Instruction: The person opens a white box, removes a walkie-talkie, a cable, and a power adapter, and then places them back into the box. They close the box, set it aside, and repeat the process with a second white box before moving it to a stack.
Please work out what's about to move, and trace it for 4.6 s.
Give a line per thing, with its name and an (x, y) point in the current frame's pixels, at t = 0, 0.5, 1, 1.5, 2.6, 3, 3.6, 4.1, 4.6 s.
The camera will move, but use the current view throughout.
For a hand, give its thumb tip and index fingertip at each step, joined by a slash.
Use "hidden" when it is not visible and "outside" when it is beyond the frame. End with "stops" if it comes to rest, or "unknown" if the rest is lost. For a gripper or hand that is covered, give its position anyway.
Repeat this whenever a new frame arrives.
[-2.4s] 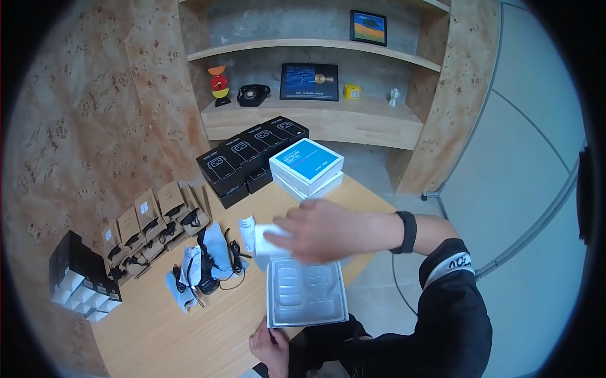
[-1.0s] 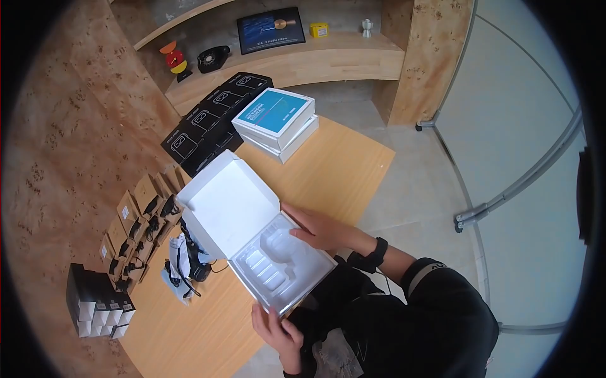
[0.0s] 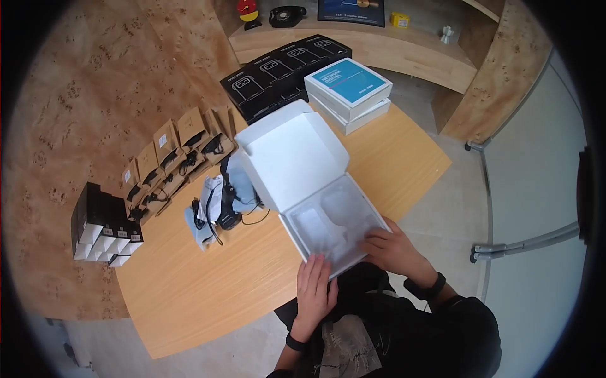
white box with blue-printed lid: (319, 200) (379, 182) (404, 158) (395, 142) (393, 146) (384, 154) (348, 167) (321, 179) (319, 172)
small white plastic packet: (278, 162) (278, 162) (278, 162) (278, 162) (278, 162) (278, 162) (278, 162) (278, 162) (298, 163)
left hand: (336, 279)/(328, 261) (324, 274)/(314, 257) (326, 274)/(322, 259) (268, 294)/(267, 286) (223, 280)/(212, 264) (265, 290)/(255, 274) stops
right hand: (366, 261)/(361, 242) (419, 242)/(418, 230) (440, 211)/(439, 201) (439, 195)/(427, 180) (396, 201)/(399, 183) (371, 210)/(373, 191) (329, 232)/(319, 211) (321, 243)/(310, 221) (278, 170)/(275, 169)

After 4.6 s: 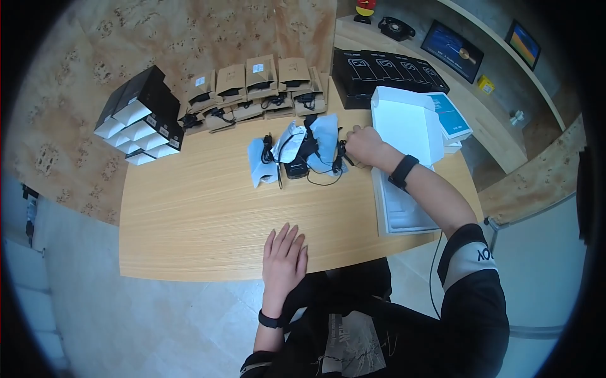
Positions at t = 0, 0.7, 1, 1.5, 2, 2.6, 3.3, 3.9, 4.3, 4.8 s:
small white plastic packet: (387, 152) (434, 171) (413, 207) (403, 219) stops
coiled black cable: (267, 148) (267, 148) (267, 148) (267, 148) (267, 148) (267, 156) (262, 145) (274, 138) (298, 142) (356, 242)
black wrist strap: (279, 158) (279, 158) (279, 158) (279, 158) (279, 158) (279, 158) (245, 161) (243, 211) (242, 207) (298, 248)
right hand: (359, 150)/(356, 148) (420, 152)/(409, 162) (417, 198)/(411, 191) (409, 227)/(410, 227) (410, 215)/(409, 213) (275, 153)/(264, 150) (267, 156)/(274, 139) (273, 154)/(274, 137) (303, 158)/(295, 153) (353, 254)/(342, 238)

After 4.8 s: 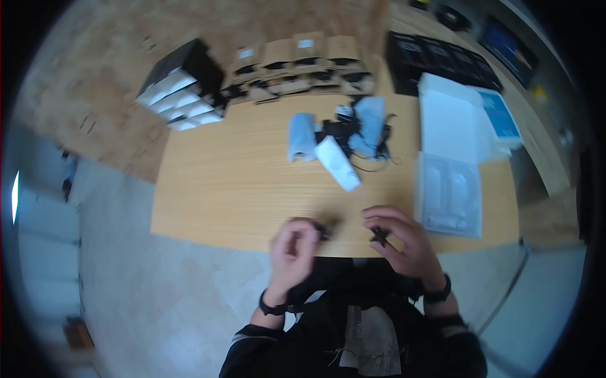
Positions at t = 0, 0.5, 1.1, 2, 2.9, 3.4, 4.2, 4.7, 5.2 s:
coiled black cable: (380, 234) (380, 235) (450, 216) (440, 221) (441, 223) (434, 223) (463, 199) (472, 188) (435, 222)
black wrist strap: (320, 230) (371, 244) (464, 219) (443, 227) (444, 229) (444, 229) (444, 229) (444, 229) (449, 233)
left hand: (315, 232)/(316, 230) (361, 247)/(362, 242) (362, 236)/(364, 237) stops
right hand: (375, 247)/(366, 228) (377, 246)/(372, 227) (460, 228)/(462, 206) (462, 222)/(457, 215) (462, 223)/(462, 212) (444, 226)/(444, 218) (466, 209)/(471, 206) (475, 197)/(477, 178) (445, 226)/(446, 221)

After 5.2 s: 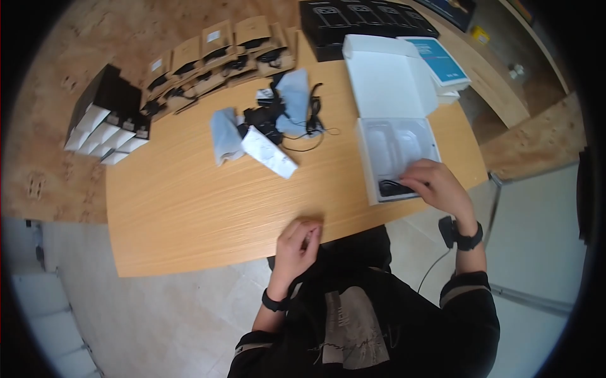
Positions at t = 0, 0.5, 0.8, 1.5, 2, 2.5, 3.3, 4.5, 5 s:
white box with blue-printed lid: (394, 129) (394, 129) (387, 133) (387, 132) (382, 132) (380, 132) (383, 131) (375, 129) (375, 129)
coiled black cable: (395, 187) (377, 193) (376, 195) (383, 195) (382, 196) (379, 198) (383, 196) hidden (398, 193)
walkie-talkie in translucent bag: (294, 102) (294, 102) (294, 102) (294, 102) (296, 102) (290, 108) (257, 147) (215, 177) (331, 215)
left hand: (317, 228)/(318, 226) (312, 254)/(314, 241) (289, 177)/(296, 159) (272, 151)/(274, 137) (311, 106)/(289, 76) (308, 108)/(287, 78) (264, 135)/(252, 116) (187, 147)/(218, 143) (304, 185)/(310, 168)
right hand: (406, 189)/(407, 183) (376, 208)/(379, 195) (369, 210)/(372, 195) (368, 212)/(372, 197) (366, 213)/(371, 200) (364, 212)/(371, 200) (367, 210)/(372, 198) (359, 215)/(359, 198) (352, 232)/(335, 216)

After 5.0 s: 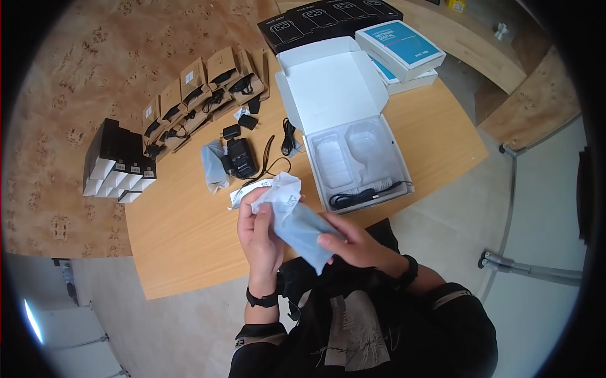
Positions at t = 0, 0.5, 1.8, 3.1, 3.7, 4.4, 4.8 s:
walkie-talkie in translucent bag: (300, 225) (307, 193) (322, 156) (329, 165) stops
left hand: (263, 203)/(270, 187) (312, 211)/(293, 176) (331, 217)/(334, 201) (334, 217)/(337, 205) (335, 216)/(338, 199) (289, 218)/(285, 197) (248, 202)/(245, 187)
right hand: (317, 239)/(306, 226) (315, 228)/(321, 188) (335, 185)/(330, 153) (321, 141)/(316, 139) (354, 173)/(341, 152) (411, 161)/(406, 157) (408, 160)/(404, 157)

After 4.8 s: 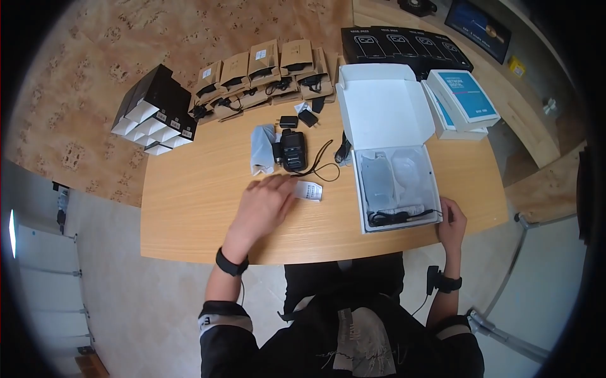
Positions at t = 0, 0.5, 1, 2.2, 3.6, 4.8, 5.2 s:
white box with blue-printed lid: (392, 157) (392, 157) (392, 157) (378, 155) (409, 186) stops
black power adapter: (276, 151) (277, 154) (303, 160) (410, 174) hidden hidden hidden
left hand: (292, 195)/(293, 180) (272, 161)/(279, 139) (295, 171)/(305, 151) (345, 100)/(345, 93) (360, 189)/(376, 154) (364, 191)/(375, 156) (364, 188)/(371, 150)
right hand: (443, 203)/(440, 199) (443, 202)/(440, 197) (441, 203)/(440, 198) (440, 208)/(441, 205) (438, 192)/(442, 161) (437, 216)/(431, 205) (459, 211)/(461, 194)

